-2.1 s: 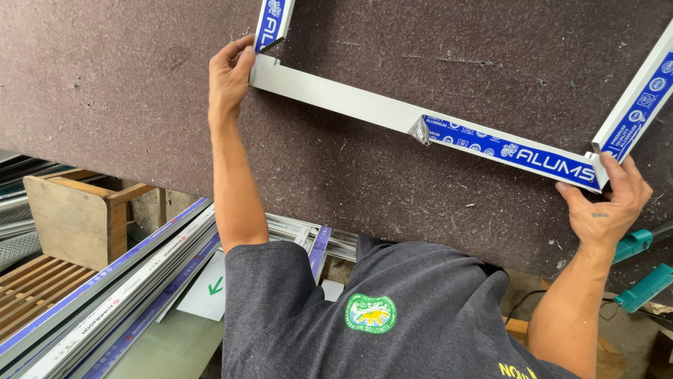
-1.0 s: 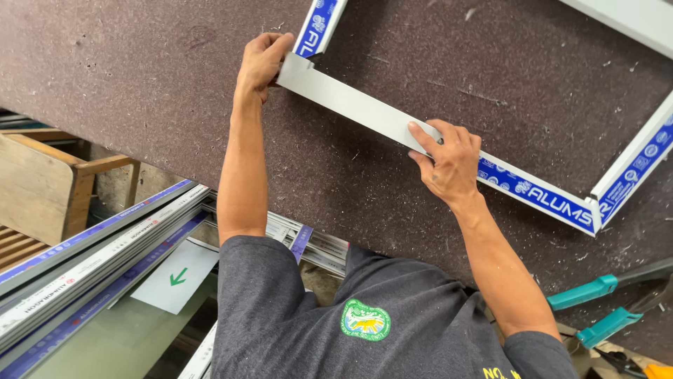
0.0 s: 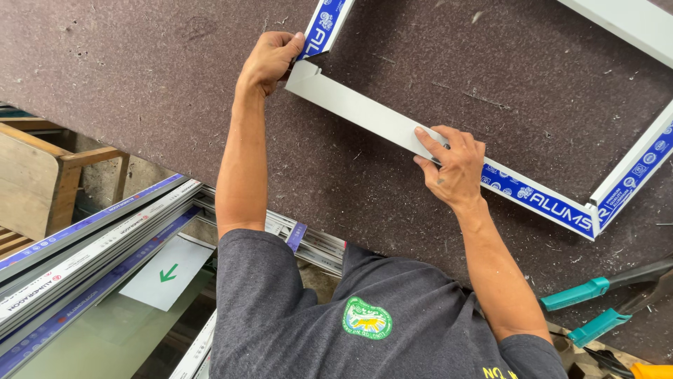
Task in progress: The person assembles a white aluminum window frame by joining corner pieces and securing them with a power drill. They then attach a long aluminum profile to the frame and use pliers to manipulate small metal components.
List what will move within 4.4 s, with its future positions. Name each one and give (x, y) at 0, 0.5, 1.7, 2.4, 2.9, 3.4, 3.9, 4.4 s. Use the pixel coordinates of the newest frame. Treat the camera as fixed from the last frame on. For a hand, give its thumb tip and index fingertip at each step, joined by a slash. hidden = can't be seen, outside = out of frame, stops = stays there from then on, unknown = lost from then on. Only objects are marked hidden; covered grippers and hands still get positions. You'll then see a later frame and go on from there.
white aluminum window frame: (431, 145) (475, 165) (472, 147) stops
yellow power drill: (652, 372) (652, 372) outside outside outside outside outside outside
teal-handled rivet pliers: (623, 295) (623, 295) (623, 295) (670, 283) outside stops
left hand: (300, 35)/(306, 49) (347, 89)/(345, 44) (509, 245)/(528, 235) (646, 301)/(668, 300) outside outside outside outside
right hand: (417, 159)/(416, 132) (457, 186)/(493, 164) (659, 368)/outside outside outside outside outside outside

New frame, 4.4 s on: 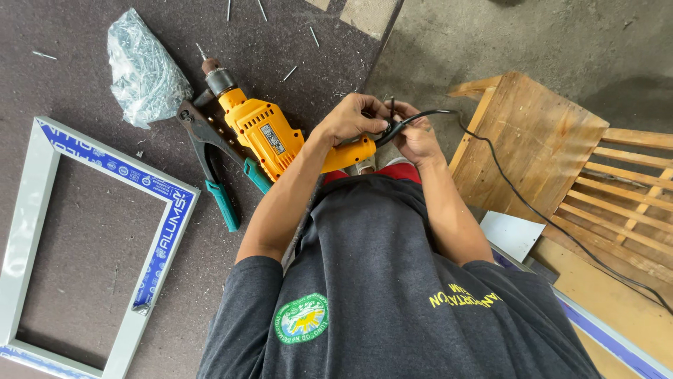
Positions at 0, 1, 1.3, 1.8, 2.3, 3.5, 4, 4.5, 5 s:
yellow power drill: (267, 135) (267, 135) (267, 135) (280, 148) (289, 120) (270, 119) (281, 118) (283, 115) (277, 112)
metal chuck key: (391, 114) (418, 127) (407, 126) (387, 125) (325, 36) (221, 59) (221, 65) (216, 63) (218, 72)
short silver drill bit: (201, 52) (201, 52) (201, 52) (196, 53) (181, 57) (184, 79) (194, 81) (195, 79) (187, 82)
left hand: (384, 125)/(387, 117) (405, 136)/(408, 129) (398, 142)/(403, 132) (223, 73)/(188, 67) (215, 65)/(199, 62) (206, 102)/(192, 74) (229, 87)/(197, 87) (235, 86)/(198, 87) (222, 95)/(193, 91)
right hand: (394, 118)/(390, 104) (420, 119)/(417, 115) (415, 151)/(415, 148) (385, 126)/(385, 111) (317, 20)/(321, 43) (210, 51)/(207, 52) (210, 64)/(208, 64) (203, 62)/(204, 60) (202, 62)/(205, 62)

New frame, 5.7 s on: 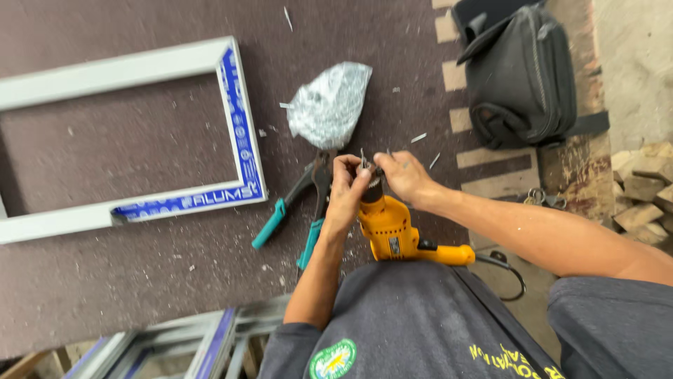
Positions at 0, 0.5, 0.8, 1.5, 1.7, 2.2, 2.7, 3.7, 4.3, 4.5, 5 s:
yellow power drill: (389, 230) (382, 242) (378, 239) (377, 234) (378, 235) (379, 235) (379, 233) (392, 215) (408, 211) stops
metal chuck key: (383, 163) (384, 172) (384, 177) (382, 169) (373, 173) (387, 171) (390, 163) hidden (431, 197) (434, 190) (434, 190)
short silver drill bit: (363, 157) (363, 169) (360, 165) (355, 156) (359, 155) (361, 154) (365, 153) (380, 122) (410, 88) stops
black zippered bag: (520, 79) (520, 79) (520, 79) (520, 79) (520, 79) (520, 79) (520, 79) (520, 79) (520, 79) (520, 79) (536, 108)
left hand: (372, 173)/(363, 153) (385, 172)/(392, 157) (363, 161)/(371, 143) (335, 155)/(364, 158) (335, 153)/(365, 154) (338, 153)/(368, 153) (340, 151)/(373, 150) (378, 118)/(381, 131) (383, 64)/(380, 62) (413, 83)/(405, 103) (511, 109)/(520, 82)
right hand: (380, 156)/(380, 175) (385, 164)/(379, 177) (382, 171)/(381, 171) (384, 166)/(377, 153) (377, 180)/(376, 185) (387, 177)/(384, 170) (393, 166)/(394, 147) (417, 208)/(407, 194) (441, 199)/(438, 190) (483, 173)/(488, 164) (466, 160)/(492, 137)

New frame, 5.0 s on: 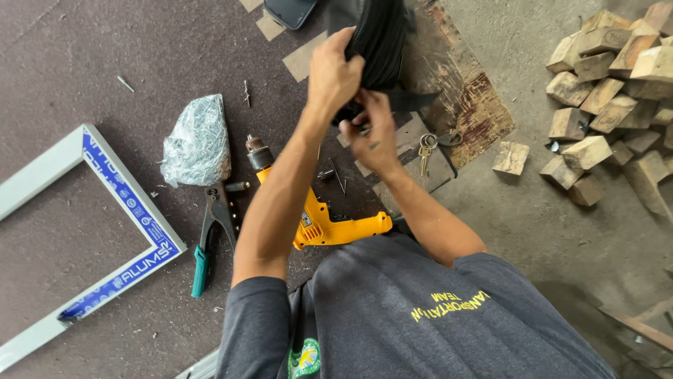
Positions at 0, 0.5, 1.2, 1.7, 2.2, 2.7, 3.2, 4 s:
black zippered bag: (373, 47) (363, 68) (365, 61) (371, 53) (368, 62) (365, 70) (352, 74) (355, 84)
left hand: (360, 57)/(354, 28) (328, 43)/(323, 22) (402, 109)/(381, 94) (397, 111)/(388, 104) (391, 110)/(384, 97) (317, 99)/(292, 90) (337, 124)/(310, 105) (332, 137)/(303, 117)
right hand: (343, 126)/(355, 93) (390, 128)/(399, 102) (407, 81)/(413, 74) (406, 98)/(416, 82) (408, 92)/(419, 84) (386, 105)/(395, 87) (364, 106)/(358, 100) (392, 117)/(377, 118)

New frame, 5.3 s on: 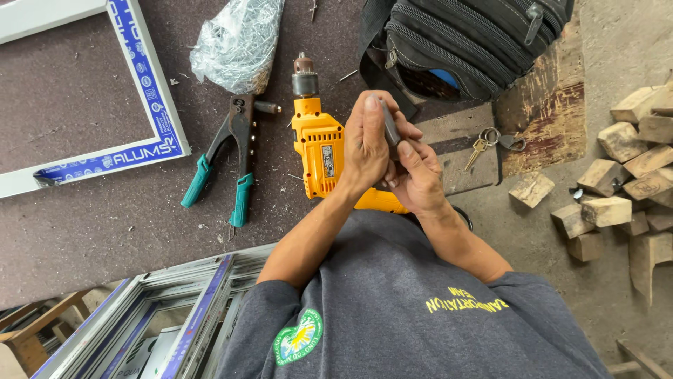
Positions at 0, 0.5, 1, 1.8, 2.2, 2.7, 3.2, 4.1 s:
translucent plastic drill bit case: (390, 131) (389, 125) (400, 148) (421, 142) (426, 149) (390, 144) (392, 145) (383, 151)
translucent plastic case cap: (383, 109) (373, 107) (345, 82) (354, 120) (358, 138) (359, 122) (363, 125) (373, 138)
gold drill bit: hidden hidden hidden (399, 128) (374, 111) (357, 98) (362, 98) (380, 128)
left hand: (368, 103)/(392, 110) (351, 91)/(377, 93) (318, 58)/(349, 65) (385, 125)/(387, 125) (338, 93)/(348, 93) (323, 91)/(336, 92) (328, 95)/(340, 94) (357, 120)/(364, 119)
right hand: (408, 146)/(389, 141) (412, 139)/(390, 124) (422, 145)/(397, 133) (444, 148)/(424, 128) (445, 153)/(425, 136) (413, 154)/(397, 134) (411, 153)/(400, 134) (382, 162)/(392, 135)

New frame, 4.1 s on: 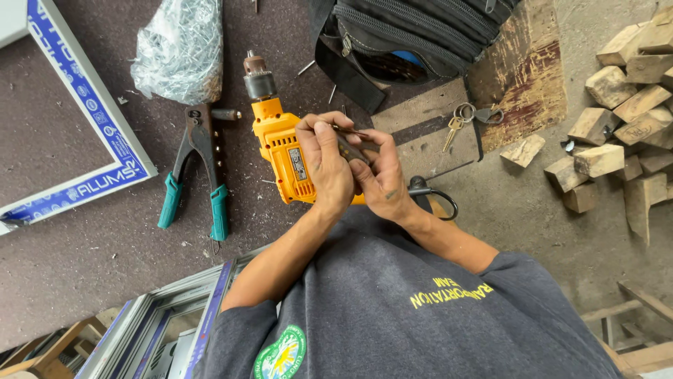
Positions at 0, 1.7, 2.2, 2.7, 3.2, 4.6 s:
short silver drill bit: (257, 5) (257, 5) (268, 46) (280, 92) (312, 119) (342, 168)
gold drill bit: (347, 131) hidden hidden hidden (281, 92) (336, 165)
left hand: (321, 125)/(328, 122) (429, 123)/(423, 102) (261, 155)/(260, 133) (259, 98)/(258, 82) (292, 113)/(293, 108) (335, 169)/(333, 172)
right hand: (354, 166)/(361, 134) outside (242, 21)/outside (291, 100)/(291, 61) (331, 102)/(318, 100) (348, 165)/(345, 172)

